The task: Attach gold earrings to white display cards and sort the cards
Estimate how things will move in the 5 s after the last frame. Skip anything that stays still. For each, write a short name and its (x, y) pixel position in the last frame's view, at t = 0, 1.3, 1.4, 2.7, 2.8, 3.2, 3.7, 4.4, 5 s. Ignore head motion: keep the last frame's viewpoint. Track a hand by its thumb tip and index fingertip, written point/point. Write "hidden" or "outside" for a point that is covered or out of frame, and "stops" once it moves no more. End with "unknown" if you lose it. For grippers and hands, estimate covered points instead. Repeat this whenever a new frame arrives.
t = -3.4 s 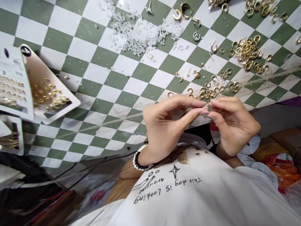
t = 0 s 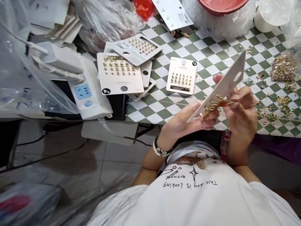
white earring display card: (221, 88) (221, 65) (224, 68) (232, 94) (230, 96) (219, 104) stops
small gold hoop earring: (225, 102) (215, 97) (216, 98) hidden hidden hidden hidden hidden hidden
left hand: (211, 104)/(217, 114) (209, 99)/(201, 92) (210, 99)/(202, 93) (218, 105)/(217, 106) (213, 104)/(214, 105) (208, 111)/(214, 111) (209, 111)/(209, 111) (207, 109)/(207, 111) (207, 109)/(208, 111)
right hand: (228, 105)/(228, 104) (217, 102)/(216, 103) (217, 101)/(217, 102) (214, 107)/(211, 107) (214, 109)/(210, 108) (269, 56)/(261, 55) (249, 55)/(248, 56) (248, 55)/(249, 53) (251, 59)/(252, 57)

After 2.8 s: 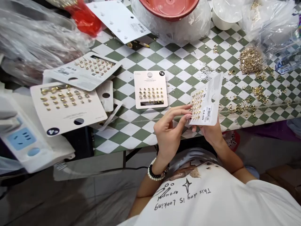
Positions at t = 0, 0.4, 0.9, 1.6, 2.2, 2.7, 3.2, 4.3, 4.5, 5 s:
white earring display card: (206, 100) (199, 108) (200, 109) (200, 108) (200, 109) (200, 108) (195, 106) (196, 102) (198, 107) (198, 109)
left hand: (190, 114)/(191, 114) (189, 119)/(195, 117) (190, 118)/(190, 118) (188, 118)/(189, 119) (187, 117)/(189, 120) (187, 117)/(189, 119) (190, 117)/(190, 119) (188, 118)/(190, 120) (188, 118)/(189, 120) (186, 119)/(188, 121)
right hand: (192, 118)/(190, 116) (234, 53)/(227, 52) (218, 53)/(217, 54) (216, 53)/(218, 51) (221, 57)/(221, 54) (218, 55)/(219, 54) (197, 117)/(193, 121) (192, 116)/(193, 120) (216, 87)/(214, 86) (218, 83)/(219, 82)

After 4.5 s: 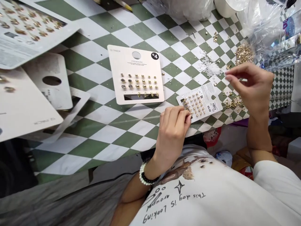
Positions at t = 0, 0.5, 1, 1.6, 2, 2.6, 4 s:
right hand: (221, 82)/(220, 81) (217, 77)/(217, 77) (221, 84)/(220, 84) (223, 82)/(222, 84) (219, 83)/(218, 83) (200, 115)/(194, 117) (199, 115)/(196, 117)

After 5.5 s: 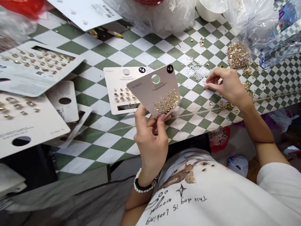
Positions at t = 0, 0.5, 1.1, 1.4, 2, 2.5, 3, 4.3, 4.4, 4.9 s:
white earring display card: (158, 92) (167, 80) (179, 77) (193, 94) (203, 99) (195, 104) (190, 106) stops
small gold hoop earring: (206, 84) (191, 107) (187, 110) hidden hidden hidden hidden hidden hidden hidden
left hand: (163, 114)/(148, 100) (177, 109)/(159, 93) (185, 113)/(170, 91) (181, 116)/(186, 102) (183, 118)/(188, 114) (185, 116)/(186, 116) (181, 118)/(178, 120) (178, 117)/(179, 122) stops
right hand: (205, 86)/(206, 85) (199, 112)/(190, 112) (191, 114)/(199, 125) (191, 115)/(199, 121) (189, 116)/(194, 110) (235, 74)/(236, 73) (244, 75)/(242, 74) (201, 47)/(202, 47) (204, 49)/(204, 48) (206, 48)/(204, 52)

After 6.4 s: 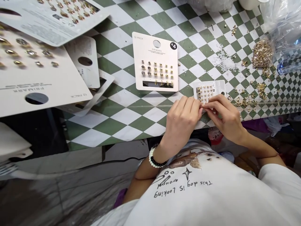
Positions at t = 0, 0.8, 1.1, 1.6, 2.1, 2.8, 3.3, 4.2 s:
white earring display card: (210, 92) (205, 82) (209, 94) (209, 92) (201, 90) (189, 92) (188, 92) (209, 95)
left hand: (204, 106)/(198, 110) (191, 104)/(192, 107) (195, 109)/(196, 112) (197, 108)/(196, 112) (201, 106)/(198, 110) (201, 104)/(196, 111) (202, 104)/(197, 112) (201, 107)/(198, 111)
right hand: (209, 108)/(200, 110) (256, 86)/(254, 84) (235, 80)/(234, 79) (226, 78)/(226, 79) (210, 107)/(206, 109) (206, 107)/(204, 106) (205, 107)/(202, 106) (224, 103)/(223, 100)

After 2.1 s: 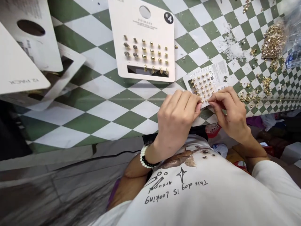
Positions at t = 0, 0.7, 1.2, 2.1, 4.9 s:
white earring display card: (208, 82) (191, 84) (189, 84) (216, 89) (67, 50)
white earring display card: (143, 39) (143, 39) (143, 39) (143, 39) (191, 55)
left hand: (202, 101)/(198, 105) (202, 99)/(196, 107) (204, 99)/(196, 108) (203, 102)/(199, 106) (41, 19)/outside
right hand: (212, 103)/(208, 105) (208, 102)/(206, 102) (207, 102)/(203, 101) (229, 99)/(229, 96) (176, 84)/(174, 57)

